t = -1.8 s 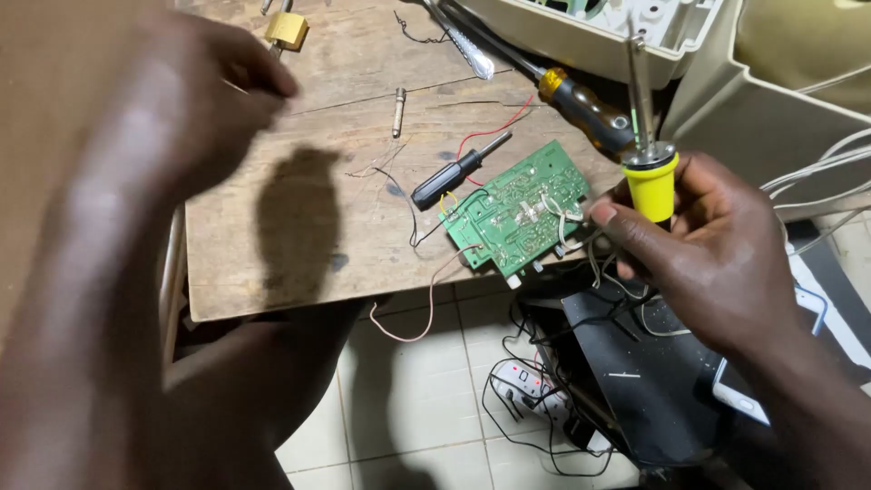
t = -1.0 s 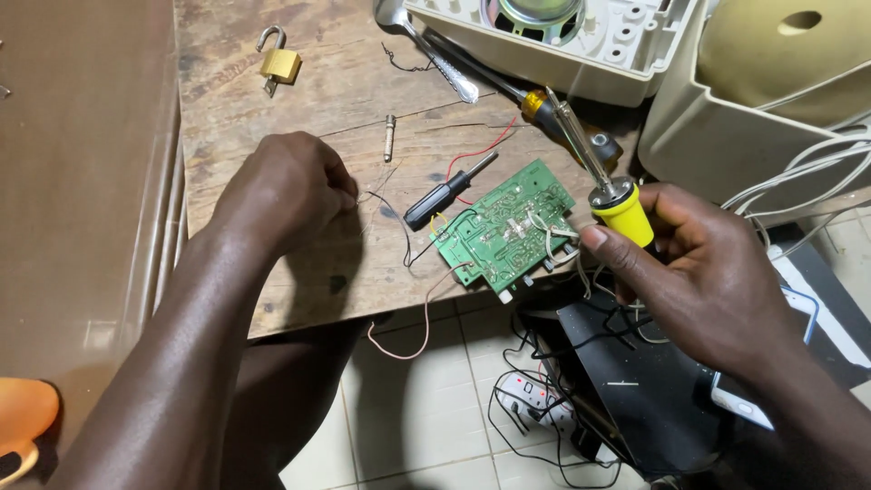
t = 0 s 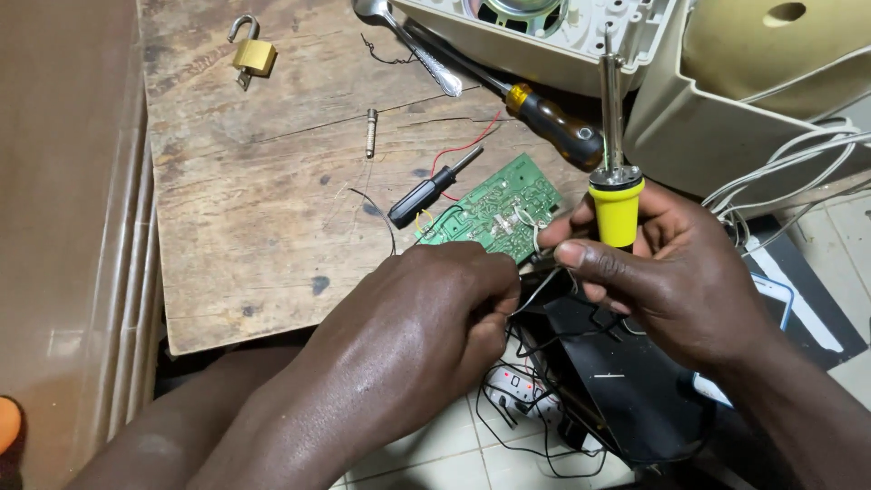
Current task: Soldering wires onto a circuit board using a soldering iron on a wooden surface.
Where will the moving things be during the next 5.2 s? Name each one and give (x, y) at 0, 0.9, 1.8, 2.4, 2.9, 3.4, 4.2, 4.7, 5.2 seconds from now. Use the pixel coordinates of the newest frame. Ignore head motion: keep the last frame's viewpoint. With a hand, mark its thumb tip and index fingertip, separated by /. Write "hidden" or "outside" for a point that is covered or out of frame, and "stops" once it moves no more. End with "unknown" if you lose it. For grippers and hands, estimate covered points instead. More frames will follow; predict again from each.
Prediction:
yellow-handled soldering iron: (615, 188) (603, 215) (627, 261) (611, 251) stops
left hand: (488, 322)/(480, 333) (527, 277)/(516, 292) (499, 208)/(497, 207) (499, 215)/(497, 215) (501, 213)/(502, 211) stops
right hand: (561, 254)/(575, 224) (551, 277)/(554, 258) (623, 288)/(648, 311) (618, 278)/(643, 296) (616, 278)/(654, 297) (613, 276)/(646, 295) stops

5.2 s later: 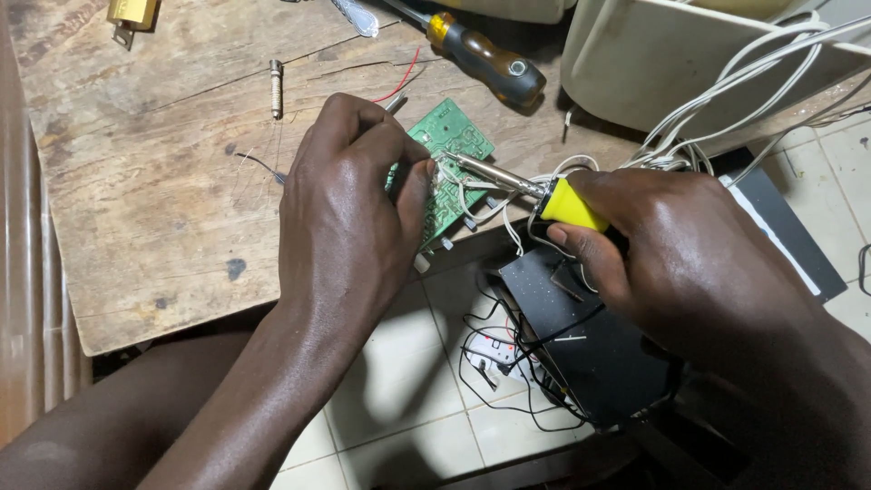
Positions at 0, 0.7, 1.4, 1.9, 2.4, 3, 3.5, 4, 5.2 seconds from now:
yellow-handled soldering iron: (553, 199) (552, 195) (559, 198) (558, 195) (566, 197) (571, 205) (572, 200) (571, 203) (578, 207)
green circuit board: (446, 161) (446, 161) (446, 161) (426, 157) (432, 156) (433, 163) (428, 158) stops
left hand: (421, 169)/(419, 166) (417, 165)/(410, 161) (361, 149)/(346, 130) (454, 194)/(402, 172) (433, 221)/(397, 168) (426, 230)/(407, 175) (442, 198)/(424, 185) (437, 183)/(432, 197) (454, 188)/(439, 189)
right hand: (557, 233)/(597, 249) (558, 232)/(598, 245) (565, 230)/(589, 240) (559, 231)/(568, 214) (561, 235)/(571, 191) (567, 243)/(577, 198) (566, 234)/(575, 199) (567, 237)/(587, 185) (572, 238)/(581, 218)

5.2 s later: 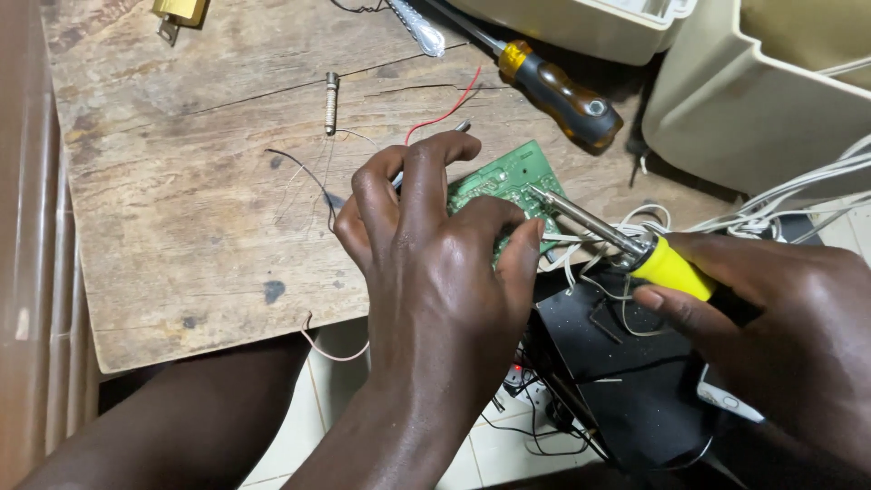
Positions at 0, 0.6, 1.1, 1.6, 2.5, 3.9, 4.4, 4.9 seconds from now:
yellow-handled soldering iron: (649, 259) (634, 256) (638, 259) (598, 206) (627, 192) (628, 185) (660, 232) (652, 244)
green circuit board: (506, 196) (521, 191) (526, 192) (523, 191) (520, 190) (514, 190) (510, 187) (511, 183)
white electrical cable: (561, 238) (561, 232) (561, 231) (555, 236) (554, 225) (556, 223) stops
left hand: (537, 237)/(518, 235) (530, 217)/(520, 222) (527, 217)/(515, 217) (540, 221)/(522, 227) (538, 219)/(522, 220) (534, 214)/(527, 210) stops
right hand: (643, 291)/(650, 269) (630, 297)/(648, 286) (633, 299)/(652, 280) (570, 253)/(589, 232) (574, 239)/(589, 221) (575, 238)/(595, 216) (633, 270)/(667, 232) (642, 271)/(663, 225)

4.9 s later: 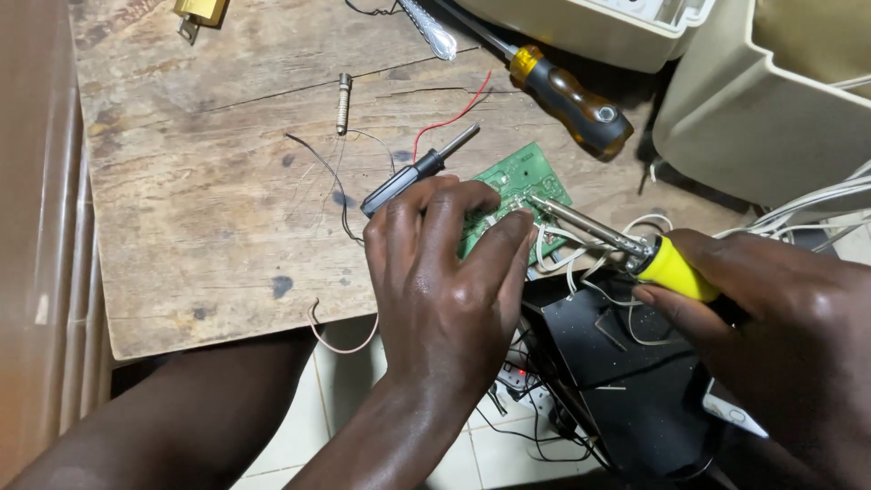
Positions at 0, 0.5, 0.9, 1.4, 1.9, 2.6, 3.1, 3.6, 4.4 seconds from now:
yellow-handled soldering iron: (652, 259) (646, 254) (646, 255) (646, 253) (648, 257) (650, 256) (606, 196) (607, 173) (623, 170)
green circuit board: (510, 195) (509, 196) (508, 197) (507, 197) (509, 197) (512, 197) (515, 222) (534, 211) (540, 206)
white electrical cable: (558, 233) (555, 233) (554, 233) (553, 233) (555, 233) (555, 233) (552, 239) stops
left hand: (530, 220)/(524, 223) (523, 220)/(522, 224) (521, 223)/(524, 221) (520, 222)/(523, 220) (521, 225)/(525, 218) (515, 226)/(512, 226) (534, 301)/(479, 174) (499, 231)/(496, 165) (506, 249)/(502, 171)
right hand: (641, 286)/(663, 240) (631, 287)/(652, 251) (634, 289)/(655, 236) (636, 286)/(660, 245) (637, 288)/(660, 247) (638, 290)/(655, 242) (572, 253)/(588, 203) (548, 231)/(575, 189) (554, 224)/(577, 192)

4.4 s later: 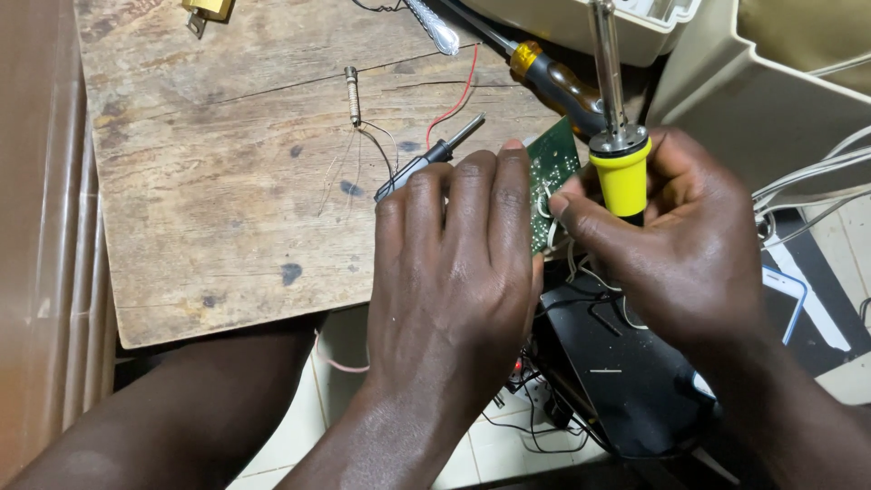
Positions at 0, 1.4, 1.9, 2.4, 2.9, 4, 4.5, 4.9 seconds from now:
yellow-handled soldering iron: (621, 150) (657, 236) (642, 229) (649, 226) (651, 209) (615, 171) stops
green circuit board: (547, 180) (509, 178) stops
left hand: (514, 222)/(512, 147) (496, 218)/(517, 206) (499, 226)/(528, 186) (496, 220)/(520, 185) (499, 215)/(522, 188) (504, 217)/(523, 185) (506, 212)/(521, 185) (500, 225)/(526, 183)
right hand: (556, 202)/(577, 171) (664, 250)/(655, 318) (633, 263)/(651, 221) (638, 263)/(649, 216) (626, 247)/(649, 206) (569, 219)/(610, 174) (569, 216)/(607, 177) (566, 221)/(604, 181)

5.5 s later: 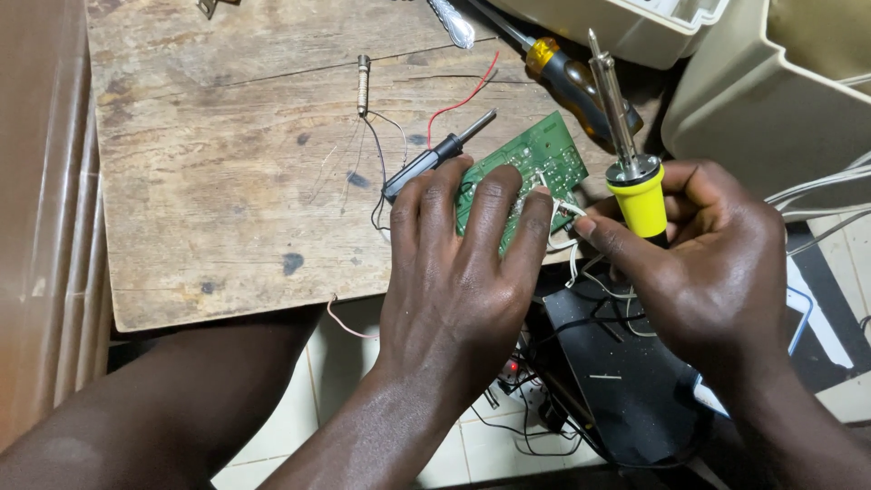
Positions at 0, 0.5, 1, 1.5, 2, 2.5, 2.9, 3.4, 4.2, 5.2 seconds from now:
yellow-handled soldering iron: (634, 176) (636, 174) (624, 180) (676, 221) (656, 227) (657, 226) (659, 223) (662, 226) stops
green circuit board: (525, 177) (525, 176) (524, 175) (520, 166) (521, 162) stops
left hand: (521, 215)/(537, 193) (514, 214)/(536, 184) (515, 219)/(536, 183) (510, 218)/(531, 182) (505, 220)/(533, 178) (504, 217)/(530, 180) (505, 216)/(529, 183) (505, 212)/(524, 181) stops
right hand: (580, 219)/(617, 187) (579, 221)/(613, 185) (575, 237)/(610, 193) (656, 260)/(687, 228) (650, 268)/(680, 218) (644, 263)/(671, 214) stops

